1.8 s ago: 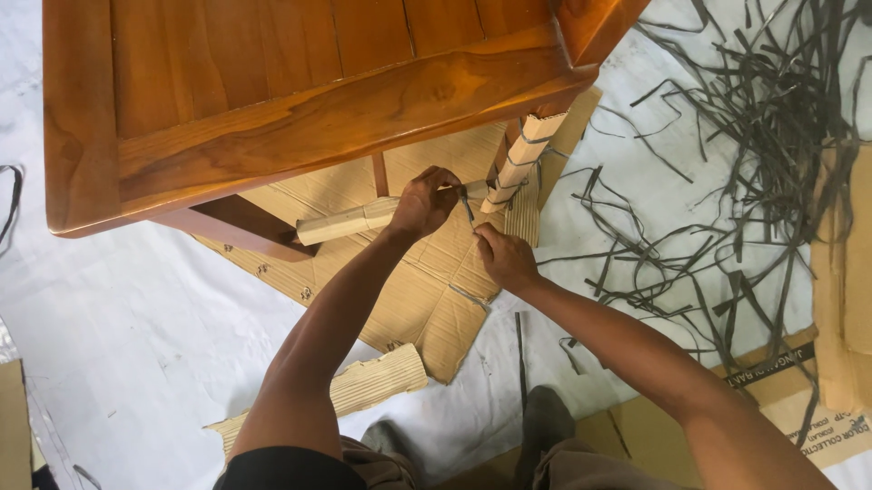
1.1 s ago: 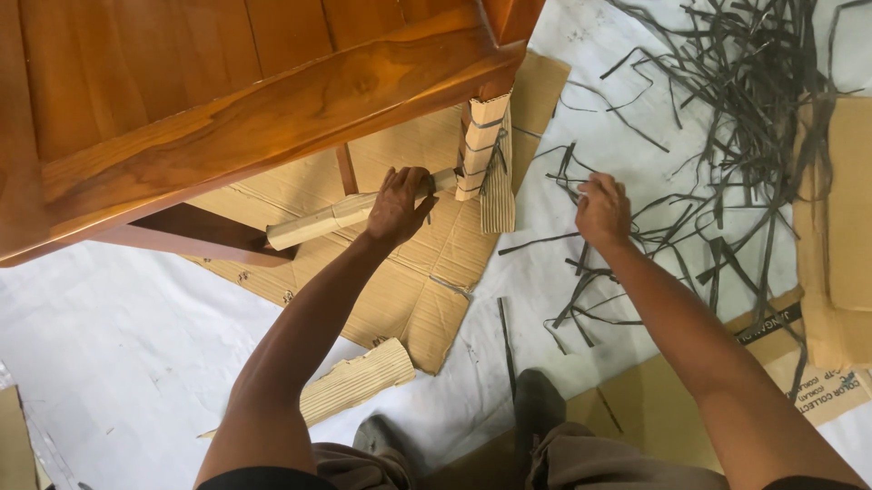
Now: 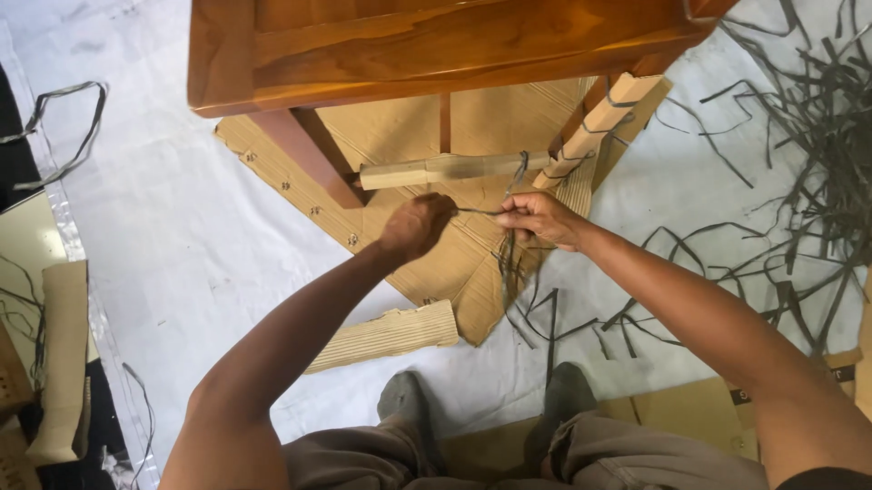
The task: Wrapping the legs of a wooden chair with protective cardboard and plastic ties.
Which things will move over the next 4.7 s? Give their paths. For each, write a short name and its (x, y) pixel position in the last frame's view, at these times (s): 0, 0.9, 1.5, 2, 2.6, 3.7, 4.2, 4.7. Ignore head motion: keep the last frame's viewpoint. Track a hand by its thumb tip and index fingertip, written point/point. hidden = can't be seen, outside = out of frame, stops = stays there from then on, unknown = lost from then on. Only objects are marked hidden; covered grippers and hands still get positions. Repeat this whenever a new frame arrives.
dark plastic tie: (480, 212) (473, 206) (487, 180) (477, 171) (472, 172) (475, 149) (472, 166) (474, 166)
left hand: (452, 217)/(455, 216) (463, 201)/(463, 194) (467, 176)/(464, 159) (477, 162)/(471, 151) (471, 161)/(467, 162) (473, 169)/(476, 160) (468, 162)/(460, 163) (474, 153)/(467, 159)
right hand: (501, 221)/(498, 220) (479, 223)/(478, 215) (483, 200)/(482, 196) (476, 187)/(478, 192) (473, 200)/(470, 201) (490, 102)/(476, 130) (476, 196)/(481, 199) (471, 187)/(474, 197)

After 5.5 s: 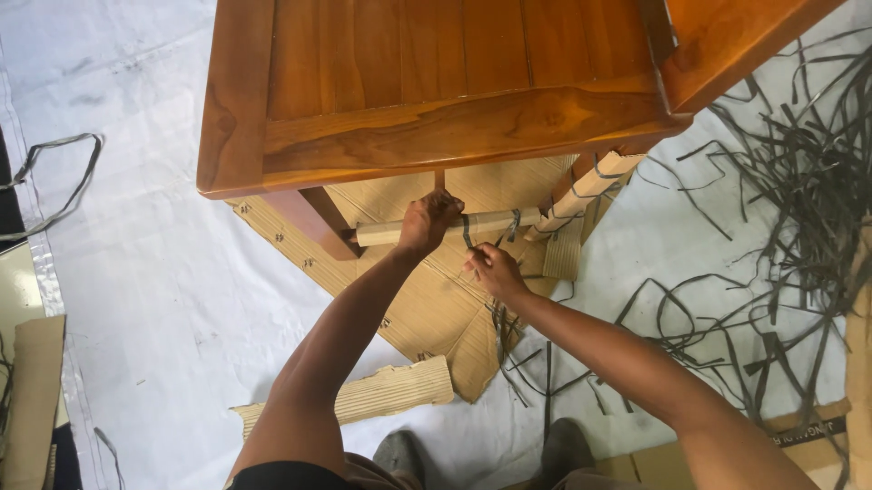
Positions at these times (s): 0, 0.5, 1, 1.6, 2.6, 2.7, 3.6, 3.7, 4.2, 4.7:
left hand: (464, 208)/(458, 215) (470, 216)/(463, 217) (474, 221)/(473, 217) (468, 228)/(473, 209) (460, 218)/(463, 206) (457, 224)/(461, 211) (450, 208)/(446, 211) (447, 207)/(442, 210) (443, 207)/(438, 210) (465, 239)/(461, 238)
right hand: (467, 254)/(467, 258) (471, 251)/(470, 249) (477, 257)/(474, 248) (477, 243)/(472, 242) (470, 227)/(466, 223) (468, 227)/(464, 226) (473, 236)/(472, 232) (476, 240)/(473, 235) (477, 244)/(473, 240) (475, 224)/(469, 219)

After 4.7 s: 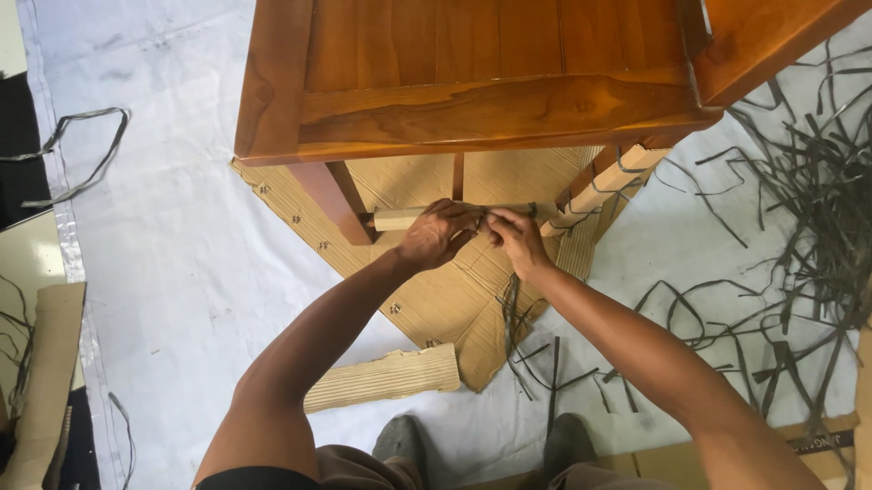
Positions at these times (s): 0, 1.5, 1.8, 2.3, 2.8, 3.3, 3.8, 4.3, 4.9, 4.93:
dark plastic tie: hidden hidden hidden hidden hidden hidden hidden (512, 273) (496, 283) (495, 284)
left hand: (479, 233)/(474, 232) (473, 215)/(474, 215) (472, 214)/(473, 214) (472, 219)/(474, 214) (469, 218)/(470, 214) (465, 215)/(463, 213) (467, 213)/(466, 212) (464, 244)/(483, 228) (446, 281)/(455, 275) (447, 282)/(455, 275)
right hand: (489, 219)/(483, 215) (482, 219)/(479, 217) (480, 224)/(478, 219) (480, 221)/(475, 217) (479, 224)/(477, 218) (486, 249)/(487, 248) (491, 269)/(491, 266) (541, 278)/(529, 265) (509, 302)/(495, 299) (507, 303)/(493, 299)

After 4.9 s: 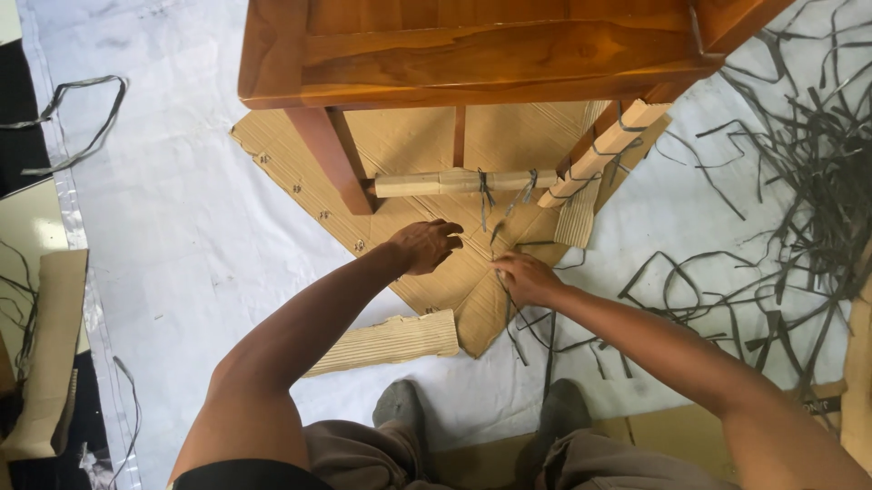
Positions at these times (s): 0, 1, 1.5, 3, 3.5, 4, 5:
dark plastic tie: (496, 256) (468, 266) (460, 246) (444, 185) (442, 187) (440, 184) (443, 195)
left hand: (448, 253)/(457, 247) (430, 207)/(440, 186) (438, 196)/(438, 184) (438, 180)/(442, 181) (444, 188)/(444, 184) (440, 185)/(444, 178) (438, 164)/(439, 167)
right hand: (508, 275)/(494, 271) (466, 270)/(466, 266) (457, 218)/(455, 221) (452, 157)/(442, 174) (428, 144)/(432, 150) (448, 192)/(443, 204) (443, 219)/(445, 228)

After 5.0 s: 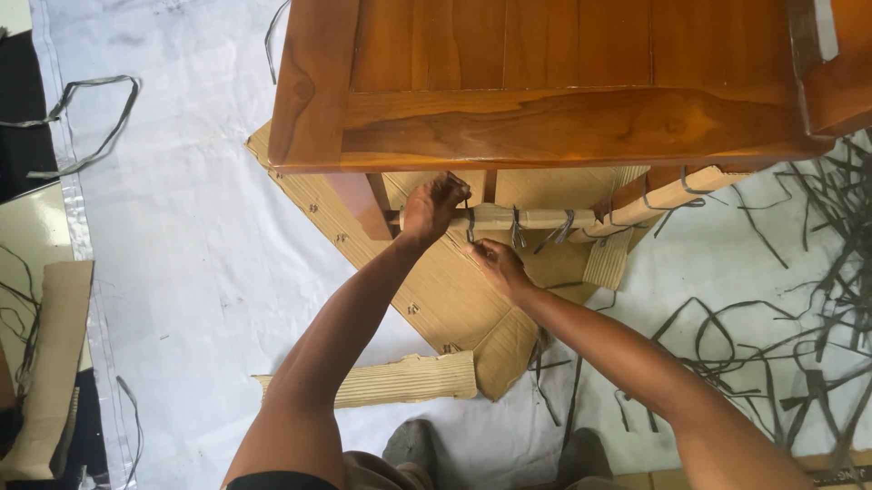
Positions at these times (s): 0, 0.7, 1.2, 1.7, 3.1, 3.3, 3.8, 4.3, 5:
dark plastic tie: (470, 222) (473, 237) (477, 242) (473, 213) stops
left hand: (468, 193)/(469, 196) (476, 214)/(478, 209) (473, 222)/(477, 206) (469, 221)/(478, 201) (472, 227)/(471, 214) (473, 224)/(469, 218) (457, 199)/(458, 201) (448, 181)/(450, 188) (469, 208)/(466, 213)
right hand: (467, 246)/(467, 253) (474, 275)/(476, 275) (479, 263)/(477, 247) (479, 225)/(474, 221) (476, 213)/(470, 210) (478, 210)/(473, 208) (478, 215)/(478, 211) (479, 240)/(477, 236) (476, 213)/(472, 214)

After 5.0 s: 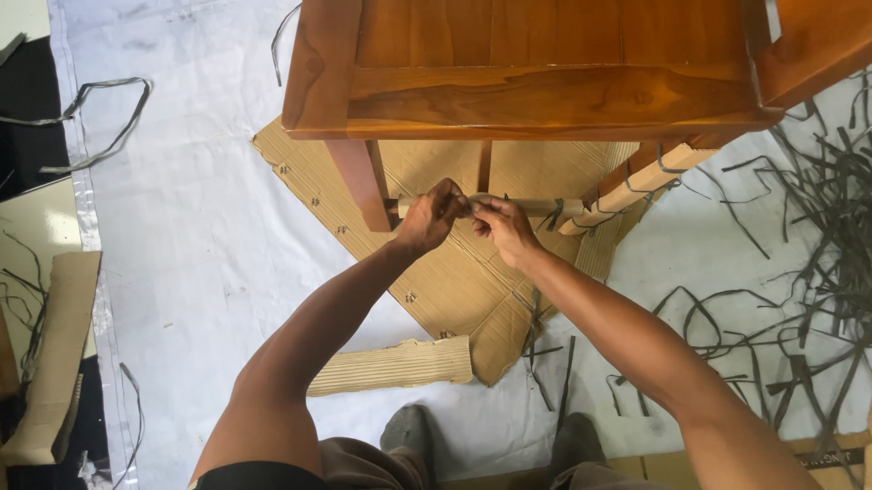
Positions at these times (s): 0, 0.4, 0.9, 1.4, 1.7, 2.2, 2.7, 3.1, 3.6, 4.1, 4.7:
left hand: (465, 199)/(462, 205) (457, 189)/(457, 178) (457, 209)/(453, 155) (458, 209)/(454, 153) (458, 208)/(455, 151) (457, 209)/(464, 176) (458, 209)/(463, 209) (456, 209)/(463, 205) (457, 211)/(460, 208) (459, 213)/(459, 210) (455, 206)/(457, 202)
right hand: (472, 206)/(468, 206) (468, 212)/(465, 203) (468, 209)/(467, 209) (475, 208)/(474, 203) (470, 211)/(466, 207) (471, 213)/(468, 210) (470, 208)/(467, 202) (468, 215)/(465, 209) (468, 214)/(464, 207) (466, 214)/(465, 209) (475, 227)/(476, 221)

